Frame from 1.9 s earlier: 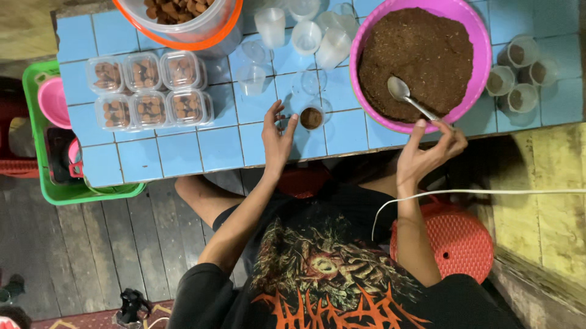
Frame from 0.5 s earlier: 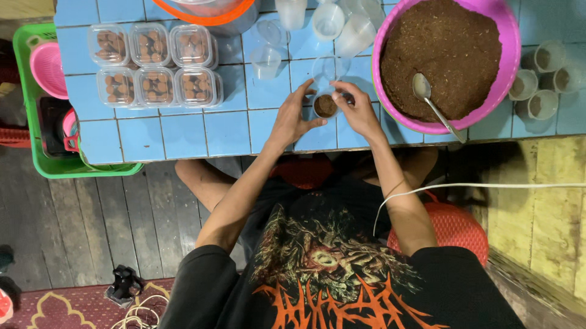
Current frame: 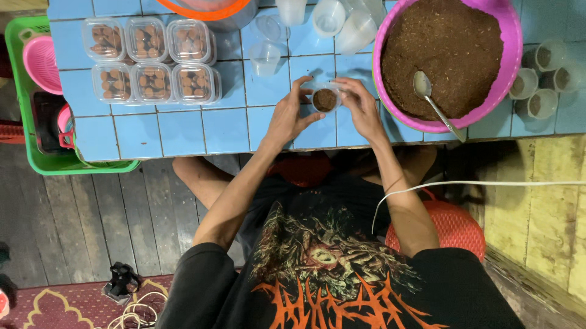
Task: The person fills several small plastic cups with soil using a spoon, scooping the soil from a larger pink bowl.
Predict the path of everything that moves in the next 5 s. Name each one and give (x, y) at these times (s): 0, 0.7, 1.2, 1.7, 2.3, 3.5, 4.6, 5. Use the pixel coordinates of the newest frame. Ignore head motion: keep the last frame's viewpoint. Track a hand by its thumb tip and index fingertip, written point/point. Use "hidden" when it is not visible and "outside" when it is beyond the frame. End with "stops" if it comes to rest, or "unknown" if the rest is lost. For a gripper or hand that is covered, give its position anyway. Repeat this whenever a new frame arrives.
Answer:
left hand: (325, 117)/(311, 78) (320, 109)/(320, 87) (320, 110)/(319, 87) (322, 108)/(320, 87) (318, 105)/(318, 90) (314, 105)/(315, 82) (317, 102)/(320, 81) (320, 108)/(321, 84)
right hand: (343, 91)/(338, 79) (329, 106)/(330, 86) (330, 108)/(332, 86) (328, 108)/(331, 86) (337, 100)/(332, 87) (328, 110)/(333, 85) (324, 114)/(333, 84) (321, 114)/(331, 85)

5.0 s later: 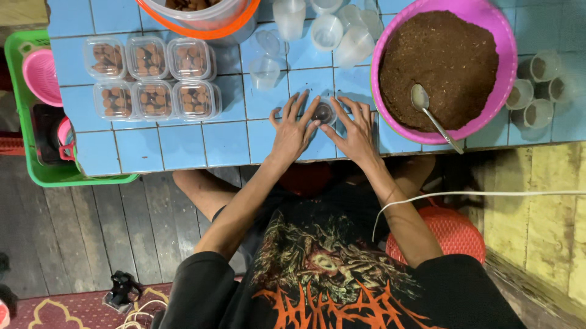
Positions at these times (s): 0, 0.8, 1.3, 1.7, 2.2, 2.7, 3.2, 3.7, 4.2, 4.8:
small lidded plastic cup of soil: (323, 112) (327, 116) (331, 125) (333, 127) (333, 129) (333, 116) (334, 113) (347, 116) (425, 118) (539, 121)
left hand: (319, 121)/(320, 98) (329, 135)/(324, 103) (327, 138)/(330, 111) (329, 139)/(331, 113) (332, 139)/(334, 112) (332, 137)/(337, 106) (321, 106)/(321, 101) (336, 106)/(334, 103) (412, 104)/(409, 104) (434, 97)/(434, 95)
right hand: (320, 127)/(330, 99) (324, 133)/(335, 102) (334, 138)/(336, 106) (329, 143)/(338, 113) (330, 140)/(338, 109) (350, 114)/(344, 104) (340, 123)/(348, 104) (339, 138)/(361, 97) (405, 133)/(452, 102) (506, 128)/(568, 117)

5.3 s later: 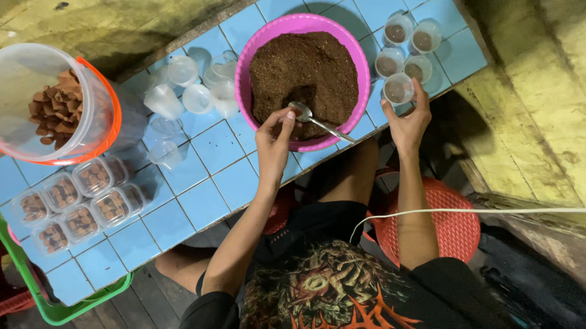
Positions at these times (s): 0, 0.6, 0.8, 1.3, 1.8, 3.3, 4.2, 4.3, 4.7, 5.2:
small lidded plastic cup of soil: (398, 90) (391, 90) (388, 91) (405, 78) (422, 59) (460, 15) outside outside outside outside
small lidded plastic cup of soil: (389, 63) (389, 63) (389, 63) (389, 63) (389, 63) hidden hidden hidden (386, 52) (384, 54)
small lidded plastic cup of soil: (397, 29) (397, 29) (397, 29) (397, 29) (397, 29) (398, 30) (380, 22) (379, 22) hidden hidden
small lidded plastic cup of soil: (417, 69) (417, 69) (417, 69) (417, 69) (417, 69) (413, 72) (414, 46) (413, 46) (412, 45) (411, 40)
left hand: (290, 115)/(295, 111) (288, 116)/(294, 111) (284, 117)/(291, 112) (285, 116)/(291, 112) (286, 118)/(292, 113) (388, 90)/(405, 40) (396, 71)/(389, 27) (401, 72)/(390, 26) (367, 52)/(387, 20) (364, 58)/(373, 30)
right hand: (383, 102)/(414, 78) (381, 105)/(410, 83) (381, 105)/(410, 84) (395, 96)/(430, 73) (414, 76)/(446, 57) (405, 77)/(440, 55) (405, 57)/(435, 22) (406, 58)/(433, 21) (400, 55)/(439, 21) (412, 64)/(440, 19)

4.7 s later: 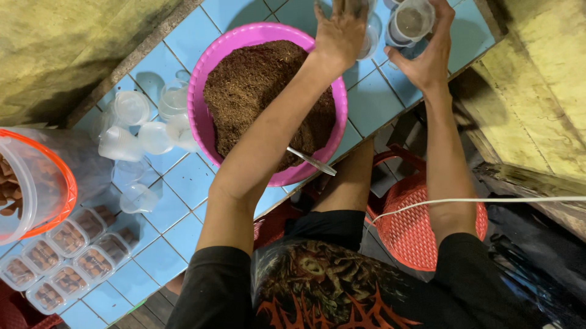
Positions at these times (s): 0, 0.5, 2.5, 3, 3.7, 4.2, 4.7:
small lidded plastic cup of soil: (413, 19) outside stops
left hand: (345, 41)/outside (344, 47)/(351, 10) (363, 49)/(352, 3) (364, 49)/(352, 6) stops
right hand: (385, 45)/(430, 2) (400, 53)/outside unknown

